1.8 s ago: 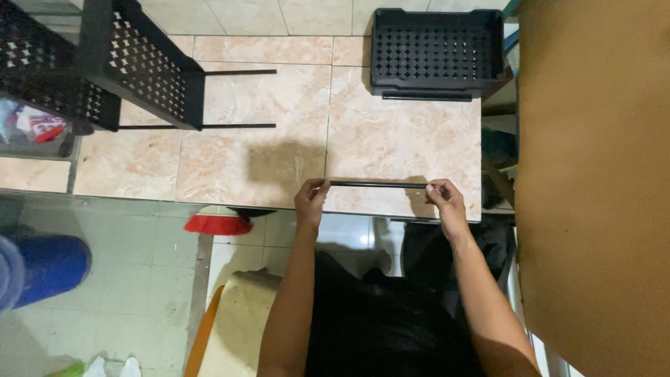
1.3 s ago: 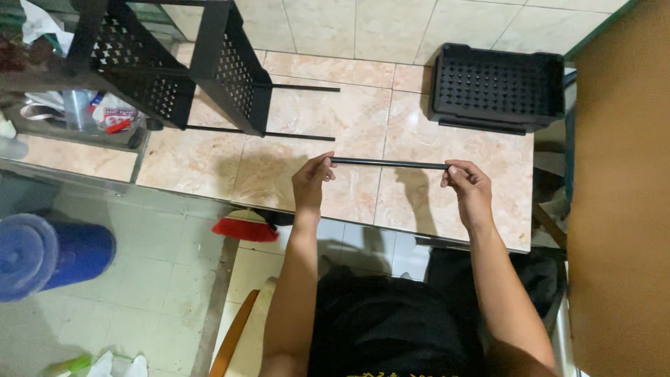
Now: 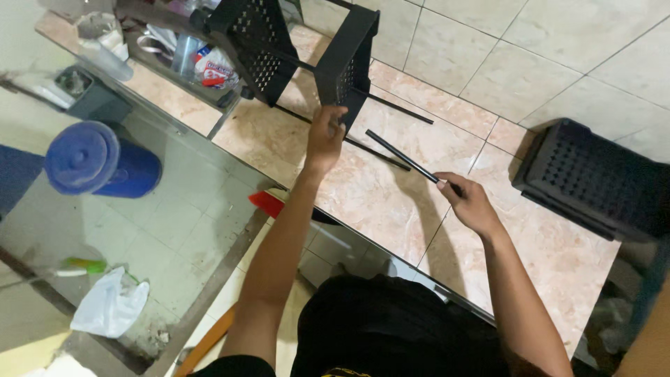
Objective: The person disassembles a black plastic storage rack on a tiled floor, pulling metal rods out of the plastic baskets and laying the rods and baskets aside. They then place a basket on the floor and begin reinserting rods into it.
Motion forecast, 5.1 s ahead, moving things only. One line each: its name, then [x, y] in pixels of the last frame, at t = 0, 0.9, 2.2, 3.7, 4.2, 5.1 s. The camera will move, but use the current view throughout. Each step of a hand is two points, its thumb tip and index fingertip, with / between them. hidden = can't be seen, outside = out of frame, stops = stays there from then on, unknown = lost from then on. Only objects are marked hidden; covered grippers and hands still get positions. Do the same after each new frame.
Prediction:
black metal rod: [415, 164] [378, 107] stops
left hand: [343, 126]/[345, 110] [311, 66]/[320, 63] [334, 42]/[326, 42] [329, 40]/[324, 36] stops
right hand: [440, 186]/[435, 180] [403, 123]/[406, 120] [400, 120]/[403, 111] [396, 121]/[407, 120] stops

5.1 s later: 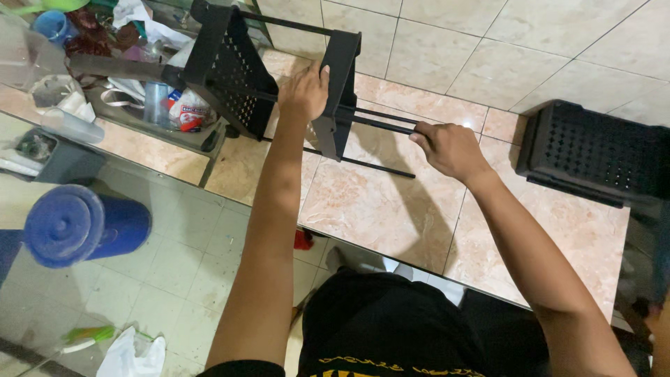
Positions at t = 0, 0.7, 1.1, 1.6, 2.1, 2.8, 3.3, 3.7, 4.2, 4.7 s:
right hand: [413, 138]/[423, 139] [411, 136]/[409, 137] [412, 140]/[414, 134] [408, 134]/[411, 136] [408, 132]/[415, 138] stops

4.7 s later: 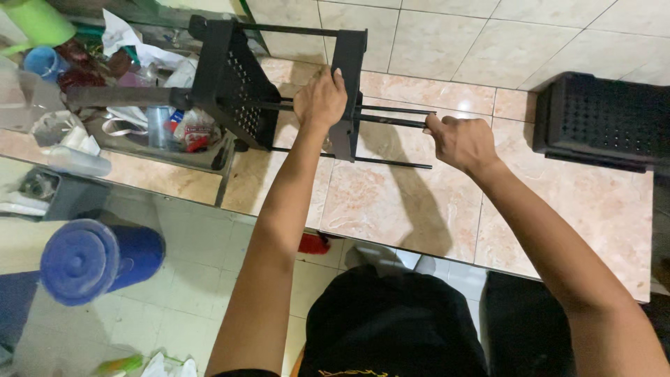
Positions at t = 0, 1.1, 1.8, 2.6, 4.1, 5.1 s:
left hand: [337, 70]/[329, 76] [335, 71]/[328, 79] [332, 73]/[326, 75] [333, 70]/[327, 76] [333, 70]/[327, 86] [334, 75]/[323, 93]
right hand: [427, 128]/[436, 125] [421, 130]/[436, 128] [420, 130]/[434, 131] [419, 123]/[428, 126] [420, 127]/[428, 123] [420, 123]/[421, 130]

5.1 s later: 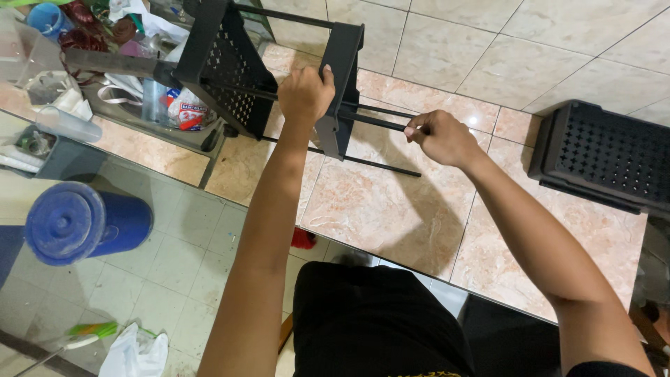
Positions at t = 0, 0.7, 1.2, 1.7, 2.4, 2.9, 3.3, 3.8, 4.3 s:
right hand: [408, 131]/[409, 138] [406, 134]/[407, 120] [408, 133]/[406, 132] [407, 132]/[408, 130] [410, 134]/[405, 124] [410, 133]/[409, 130] [396, 131]/[411, 136] [396, 130]/[413, 131] [395, 138]/[405, 121]

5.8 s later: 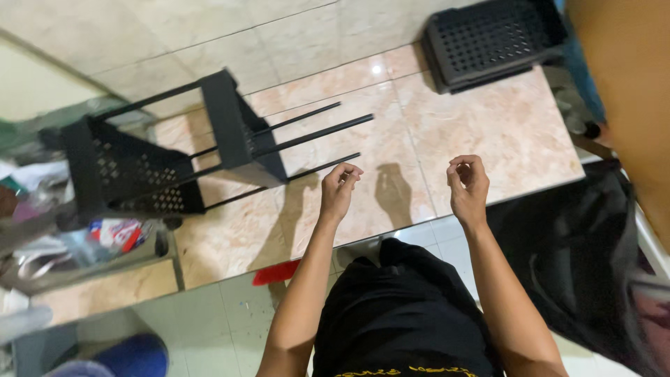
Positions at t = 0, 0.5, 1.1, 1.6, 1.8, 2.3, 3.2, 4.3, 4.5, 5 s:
left hand: [357, 173]/[360, 175] [395, 176]/[397, 177] [450, 166]/[454, 166] [462, 173]/[468, 171] [464, 177]/[469, 178] [452, 184]/[457, 184] [468, 194]/[467, 191] [447, 127]/[442, 115] [446, 127]/[440, 118] [449, 126]/[440, 100]
right hand: [449, 167]/[453, 163] [493, 185]/[496, 176] [554, 164]/[557, 150] [564, 165]/[560, 159] [565, 168]/[559, 164] [552, 185]/[546, 182] [555, 164]/[548, 163] [516, 105]/[517, 80] stops

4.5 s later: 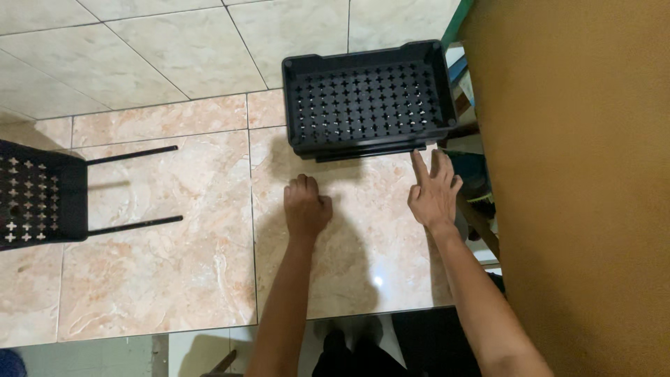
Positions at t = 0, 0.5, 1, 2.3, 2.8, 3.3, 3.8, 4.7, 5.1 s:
black metal rod: [371, 154] [367, 155] [366, 160] [372, 185] [373, 207] [365, 282] [310, 330] [152, 325] [83, 331]
left hand: [321, 197]/[315, 185] [325, 197]/[315, 164] [324, 197]/[316, 165] [326, 194]/[321, 195] [325, 216]/[319, 217] [311, 278]/[308, 274] [237, 337]/[235, 319] [101, 322]/[102, 304] [49, 303]/[55, 290]
right hand: [418, 187]/[417, 152] [418, 190]/[421, 154] [418, 189]/[424, 152] [420, 178]/[424, 171] [422, 193]/[423, 183] [419, 267]/[415, 275] [394, 290]/[387, 288] [255, 295]/[253, 289] [177, 321]/[183, 313]

